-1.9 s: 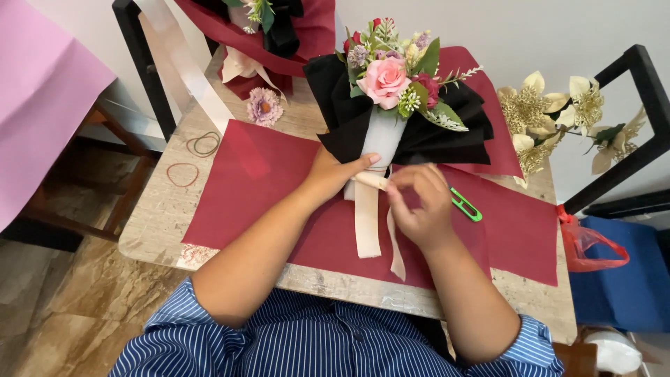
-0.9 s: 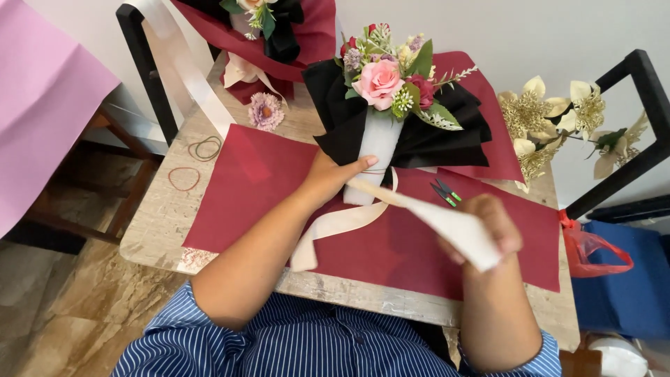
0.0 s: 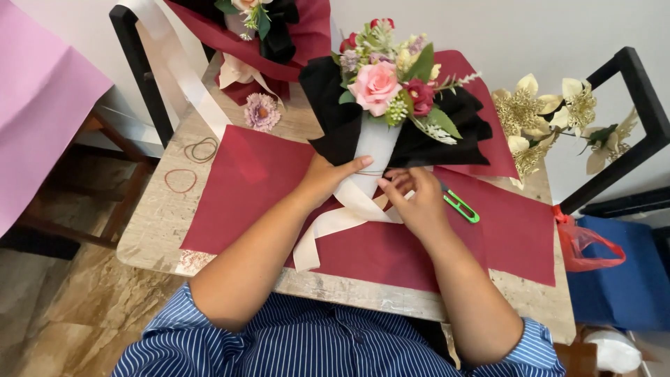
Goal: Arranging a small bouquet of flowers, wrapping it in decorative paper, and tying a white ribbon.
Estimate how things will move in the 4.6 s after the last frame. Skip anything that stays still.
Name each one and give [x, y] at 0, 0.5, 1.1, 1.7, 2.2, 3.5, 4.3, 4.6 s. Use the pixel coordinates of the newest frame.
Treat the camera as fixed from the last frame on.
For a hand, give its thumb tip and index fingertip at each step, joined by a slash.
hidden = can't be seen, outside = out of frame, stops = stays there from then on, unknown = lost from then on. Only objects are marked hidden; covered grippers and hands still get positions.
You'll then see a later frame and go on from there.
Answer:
flower bouquet in black paper: [385, 113] [382, 111] [381, 110] [384, 111] [385, 113] [408, 137] [504, 120] [496, 121]
left hand: [374, 156]/[345, 135] [372, 152]/[355, 139] [369, 153]/[354, 136] [374, 158]/[356, 141] [375, 158]/[358, 142] [378, 194]/[365, 139] [344, 152]/[341, 129] [347, 163]/[342, 136]
right hand: [383, 183]/[391, 173] [389, 177]/[395, 174] [394, 188]/[401, 188] [387, 184]/[388, 180] [386, 188]/[388, 185] [377, 184]/[402, 165] [438, 158]/[465, 150] [429, 161]/[460, 151]

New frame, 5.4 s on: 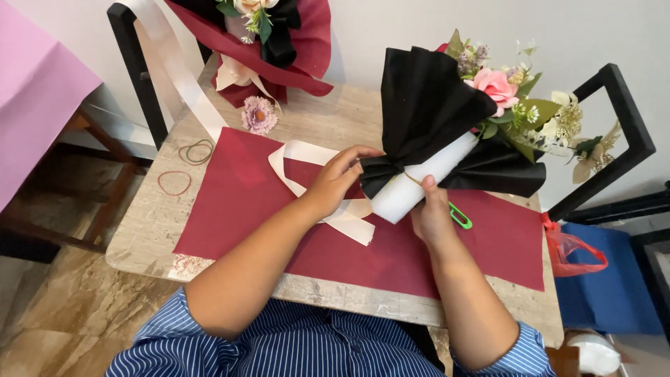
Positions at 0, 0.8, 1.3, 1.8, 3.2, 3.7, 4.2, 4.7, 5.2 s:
flower bouquet in black paper: [469, 126] [465, 124] [476, 125] [478, 126] [496, 132] [495, 131] [491, 131] [481, 130] [474, 127]
left hand: [363, 163]/[379, 152] [376, 180]/[372, 169] [371, 176]/[367, 173] [376, 180]/[377, 179] [380, 186]/[381, 172] [374, 180]/[380, 176] [379, 182]/[385, 179] [378, 190]/[382, 188] [379, 192]/[382, 191]
right hand: [430, 170]/[410, 168] [421, 170]/[412, 165] [425, 173]/[424, 163] [419, 175]/[435, 159] [430, 179]/[434, 165] [430, 175]/[439, 159] [425, 174]/[434, 161] [421, 174]/[435, 157] [420, 176]/[430, 162]

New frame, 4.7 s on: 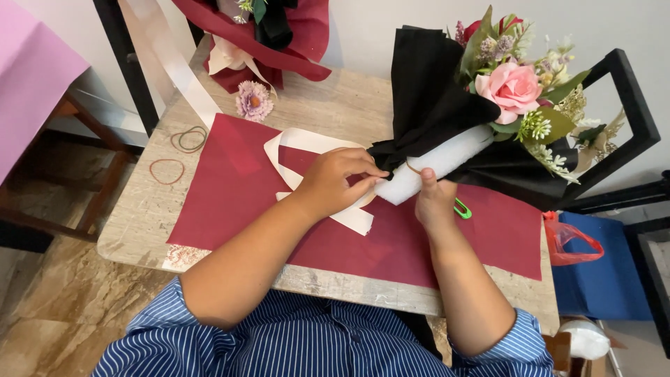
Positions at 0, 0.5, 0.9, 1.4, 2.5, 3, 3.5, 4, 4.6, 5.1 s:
flower bouquet in black paper: [486, 117] [478, 114] [498, 116] [500, 119] [496, 119] [493, 116] [501, 118] [502, 121] [496, 116] [490, 114]
left hand: [379, 179]/[383, 178] [380, 182]/[382, 180] [380, 166]/[382, 159] [380, 168]/[364, 151] [381, 171]/[386, 164] [383, 175]/[393, 171] [381, 169]/[388, 168] [379, 168]/[385, 167] [382, 175]/[394, 177] [379, 177]/[394, 182]
right hand: [422, 163]/[437, 146] [421, 165]/[431, 151] [438, 158]/[428, 149] [435, 162]/[428, 153] [430, 161]/[422, 160] [430, 162]/[426, 158] [434, 162]/[421, 164] [433, 162]/[420, 164] [437, 161]/[420, 164] [431, 162]/[422, 159]

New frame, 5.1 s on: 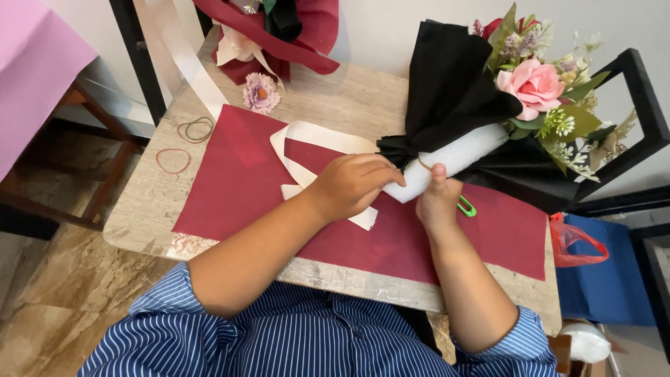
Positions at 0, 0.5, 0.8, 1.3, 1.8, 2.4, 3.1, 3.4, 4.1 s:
flower bouquet in black paper: [500, 113] [510, 112] [514, 116] [514, 119] [510, 120] [507, 121] [504, 121] [499, 119] [462, 124]
left hand: [385, 173]/[401, 179] [386, 173]/[397, 184] [379, 169]/[395, 181] [369, 165]/[396, 173] [369, 164]/[392, 171] [374, 162]/[398, 169] [385, 174]/[399, 174] [391, 170]/[374, 156] [388, 185]/[389, 129]
right hand: [438, 160]/[429, 157] [455, 162]/[432, 160] [463, 159]/[428, 158] [460, 159]/[427, 157] [453, 164]/[423, 161] [448, 162]/[423, 157] [445, 166]/[421, 156] [443, 168]/[421, 157] [407, 173]/[411, 150]

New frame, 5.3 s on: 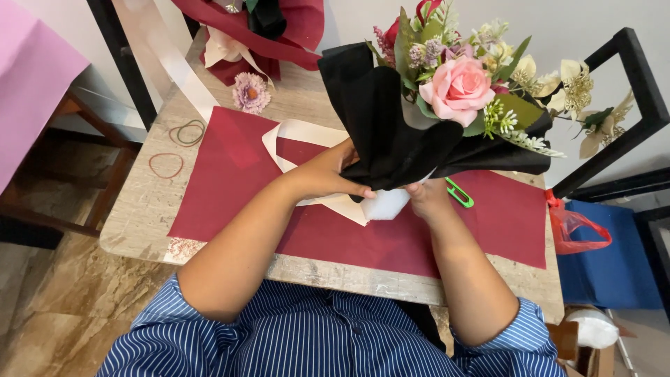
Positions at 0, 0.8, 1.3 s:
flower bouquet in black paper: [431, 117] [437, 122] [448, 103]
left hand: [372, 198]/[380, 146] [374, 196]/[382, 149] [374, 160]/[376, 131]
right hand: [399, 182]/[400, 150] [401, 179]/[414, 147] [409, 151]/[423, 136]

